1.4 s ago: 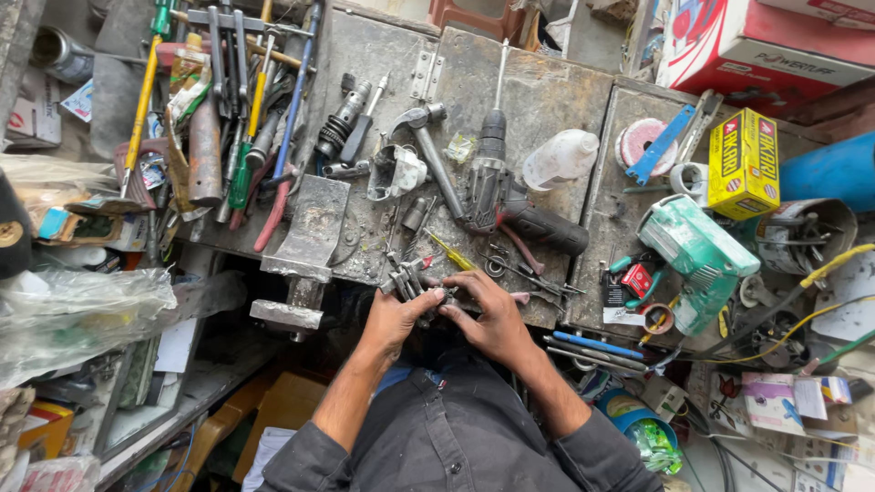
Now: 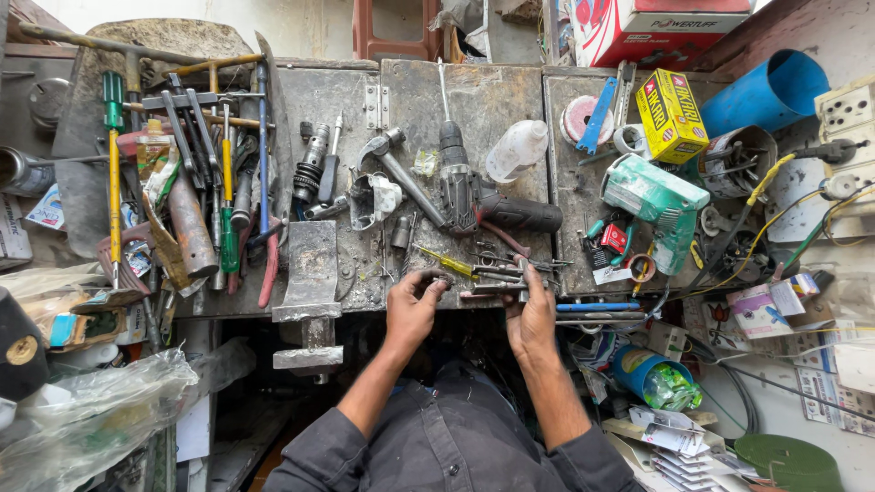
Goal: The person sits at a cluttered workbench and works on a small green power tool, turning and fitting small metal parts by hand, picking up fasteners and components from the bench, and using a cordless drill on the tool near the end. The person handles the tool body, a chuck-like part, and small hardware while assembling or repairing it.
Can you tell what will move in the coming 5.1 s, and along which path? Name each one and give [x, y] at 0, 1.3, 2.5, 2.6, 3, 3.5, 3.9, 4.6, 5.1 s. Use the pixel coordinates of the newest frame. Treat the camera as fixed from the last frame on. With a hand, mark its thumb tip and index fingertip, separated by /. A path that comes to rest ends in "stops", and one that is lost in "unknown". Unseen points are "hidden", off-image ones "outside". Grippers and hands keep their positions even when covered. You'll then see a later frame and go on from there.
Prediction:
metal bearing puller: [500, 280] [467, 294] [426, 304] stops
left hand: [444, 279]/[443, 269] [423, 283]/[431, 277] [384, 270]/[405, 277] [382, 269]/[401, 276] stops
right hand: [531, 266]/[519, 256] [492, 291]/[489, 266] [470, 303]/[456, 330] [457, 316]/[456, 314] [459, 308]/[448, 320] [458, 312]/[454, 304] [461, 312]/[462, 302] stops

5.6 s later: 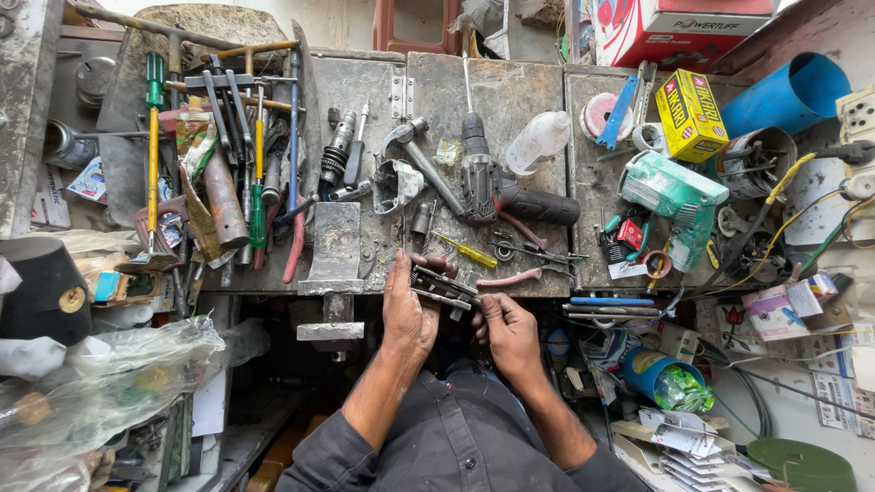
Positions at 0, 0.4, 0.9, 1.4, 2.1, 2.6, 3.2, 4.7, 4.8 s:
left hand: [398, 254]/[420, 263] [395, 253]/[415, 261] [395, 252]/[417, 262] [383, 256]/[417, 260] [386, 259]/[418, 265] [390, 253]/[418, 264] [400, 253]/[421, 265] [365, 261]/[414, 268] [368, 260]/[416, 269]
right hand: [483, 303]/[471, 303] [484, 300]/[471, 305] [478, 302]/[476, 294] [482, 304]/[485, 294] [484, 300]/[474, 294] [480, 306]/[479, 296] [482, 310]/[484, 298] [485, 311]/[483, 319] [486, 307]/[483, 323]

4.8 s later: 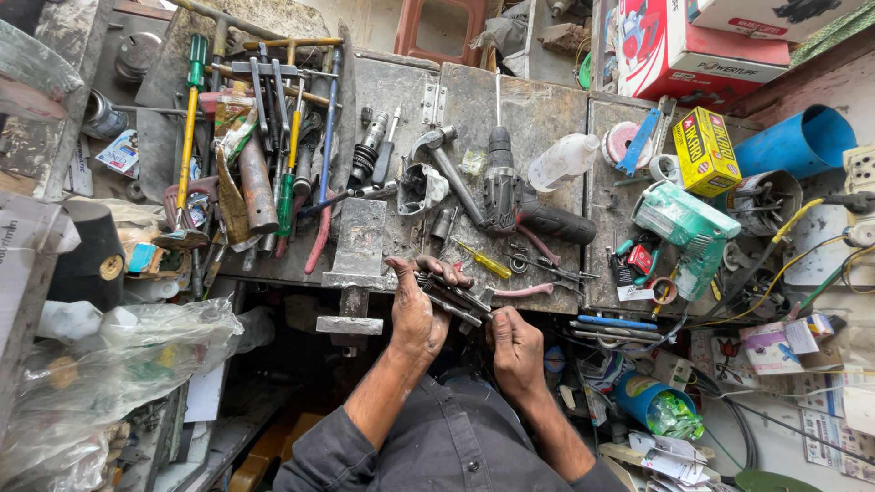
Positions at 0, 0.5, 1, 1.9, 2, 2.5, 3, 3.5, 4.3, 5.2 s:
metal bearing puller: [454, 298] [455, 301] [467, 304] [459, 321] [460, 317] [489, 285] [441, 319] [346, 306] [316, 290] [330, 284]
left hand: [389, 259]/[434, 273] [390, 261]/[433, 273] [422, 264]/[434, 270] [404, 263]/[425, 279] [403, 264]/[426, 278] [448, 305]/[437, 251] [458, 346]/[443, 279] [400, 320]/[381, 289] [344, 316]/[324, 283] [357, 308]/[342, 279]
right hand: [499, 316]/[492, 332] [499, 308]/[495, 342] [466, 324]/[483, 280] [442, 332]/[452, 296] [439, 328]/[455, 295] [474, 304]/[479, 271] [465, 349]/[454, 304] [556, 270]/[562, 259] [554, 294]/[564, 287] [408, 346]/[404, 338]

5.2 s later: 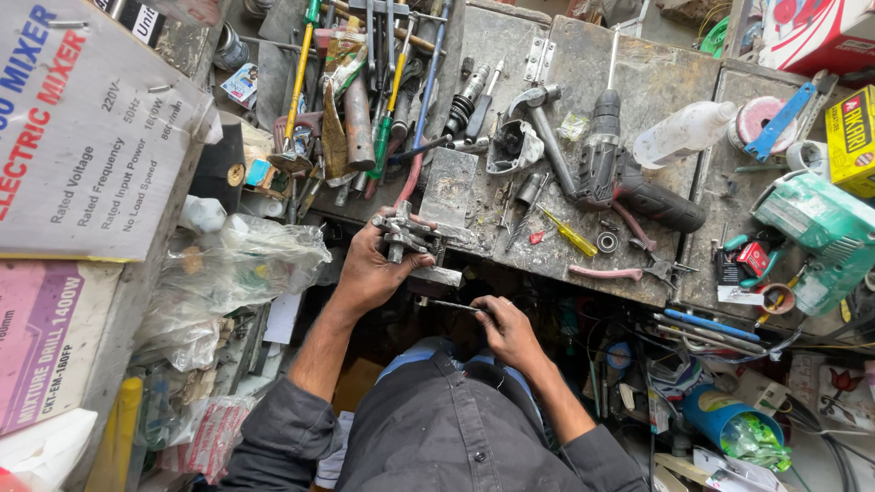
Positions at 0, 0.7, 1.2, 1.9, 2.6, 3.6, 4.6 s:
metal bearing puller: [407, 236] [420, 257] [413, 255] [413, 260] [419, 265] [422, 279] [451, 236]
steel vise handle rod: [451, 305] [434, 307] [428, 309] [423, 324] [448, 328] [448, 325] hidden
left hand: [434, 261]/[423, 229] [434, 274]/[434, 238] [430, 272]/[429, 237] [432, 278]/[431, 241] [431, 277]/[432, 238] [352, 218]/[438, 150] [473, 219]/[476, 223]
right hand: [473, 310]/[471, 302] [435, 318]/[441, 315] [424, 314]/[434, 310] [405, 313]/[382, 338] [422, 323]/[411, 330] [426, 331]/[409, 328] [436, 319]/[443, 328]

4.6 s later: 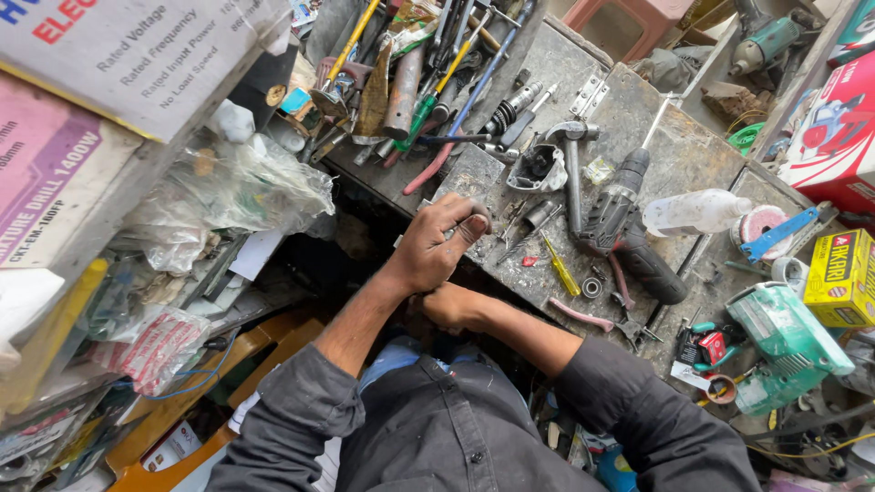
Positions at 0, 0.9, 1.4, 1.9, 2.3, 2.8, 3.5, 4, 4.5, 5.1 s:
metal bearing puller: [451, 232] [441, 259] [428, 287] [436, 237] [438, 228] [446, 224] [456, 223] [460, 227] [452, 245] [445, 263]
slim steel wrench: hidden hidden hidden hidden hidden [481, 253] [480, 243] [466, 268] hidden hidden
left hand: [485, 223]/[484, 228] [480, 240]/[479, 241] [475, 251]/[467, 261] [484, 239]/[470, 216] [465, 234]/[446, 222] [472, 226]/[474, 221] [475, 232]/[474, 229] [479, 229]/[472, 229] [492, 257]/[481, 210] [430, 241]/[441, 251]
right hand: [409, 306]/[412, 316] [401, 294]/[403, 257] [396, 281]/[400, 255] [406, 291]/[412, 280] [508, 295]/[512, 295] [507, 275]/[501, 261] [506, 262]/[499, 248] [448, 347]/[422, 347] [326, 157]/[331, 155] [387, 238]/[374, 198]

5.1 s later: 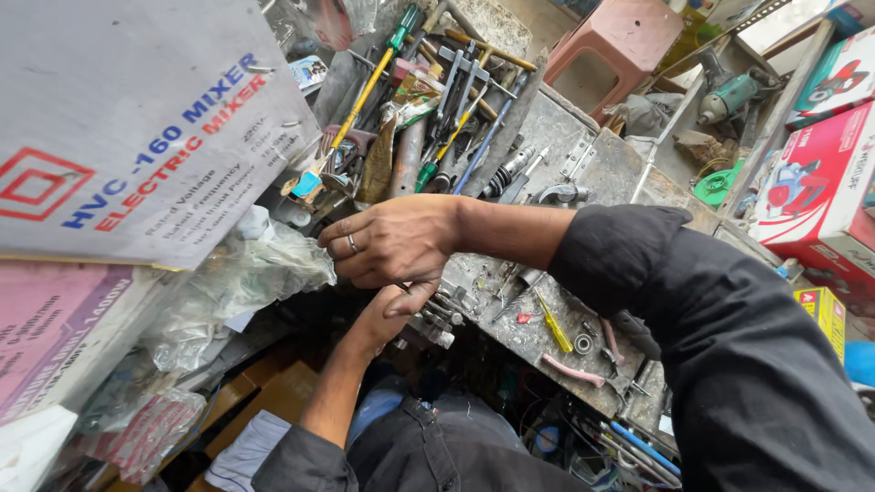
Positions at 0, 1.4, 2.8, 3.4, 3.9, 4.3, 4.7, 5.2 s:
metal bearing puller: [437, 309] [439, 292] [448, 294] [458, 294] [452, 297] [438, 302] [454, 292] [449, 297]
slim steel wrench: hidden [432, 331] [436, 344] [495, 265] [468, 334] [483, 290] [494, 261] [455, 336]
left hand: [426, 296]/[436, 305] [446, 263]/[448, 294] [460, 260]/[436, 291] [461, 264]/[442, 294] [457, 265]/[449, 298] [462, 264]/[452, 292] [454, 262]/[456, 291] [452, 265]/[455, 293]
right hand: [391, 312]/[377, 268] [344, 396]/[339, 381] [345, 401]/[338, 387] [501, 212]/[496, 229] [460, 401]/[435, 391] [373, 212]/[377, 214] [516, 218]/[498, 233] [418, 418]/[391, 411]

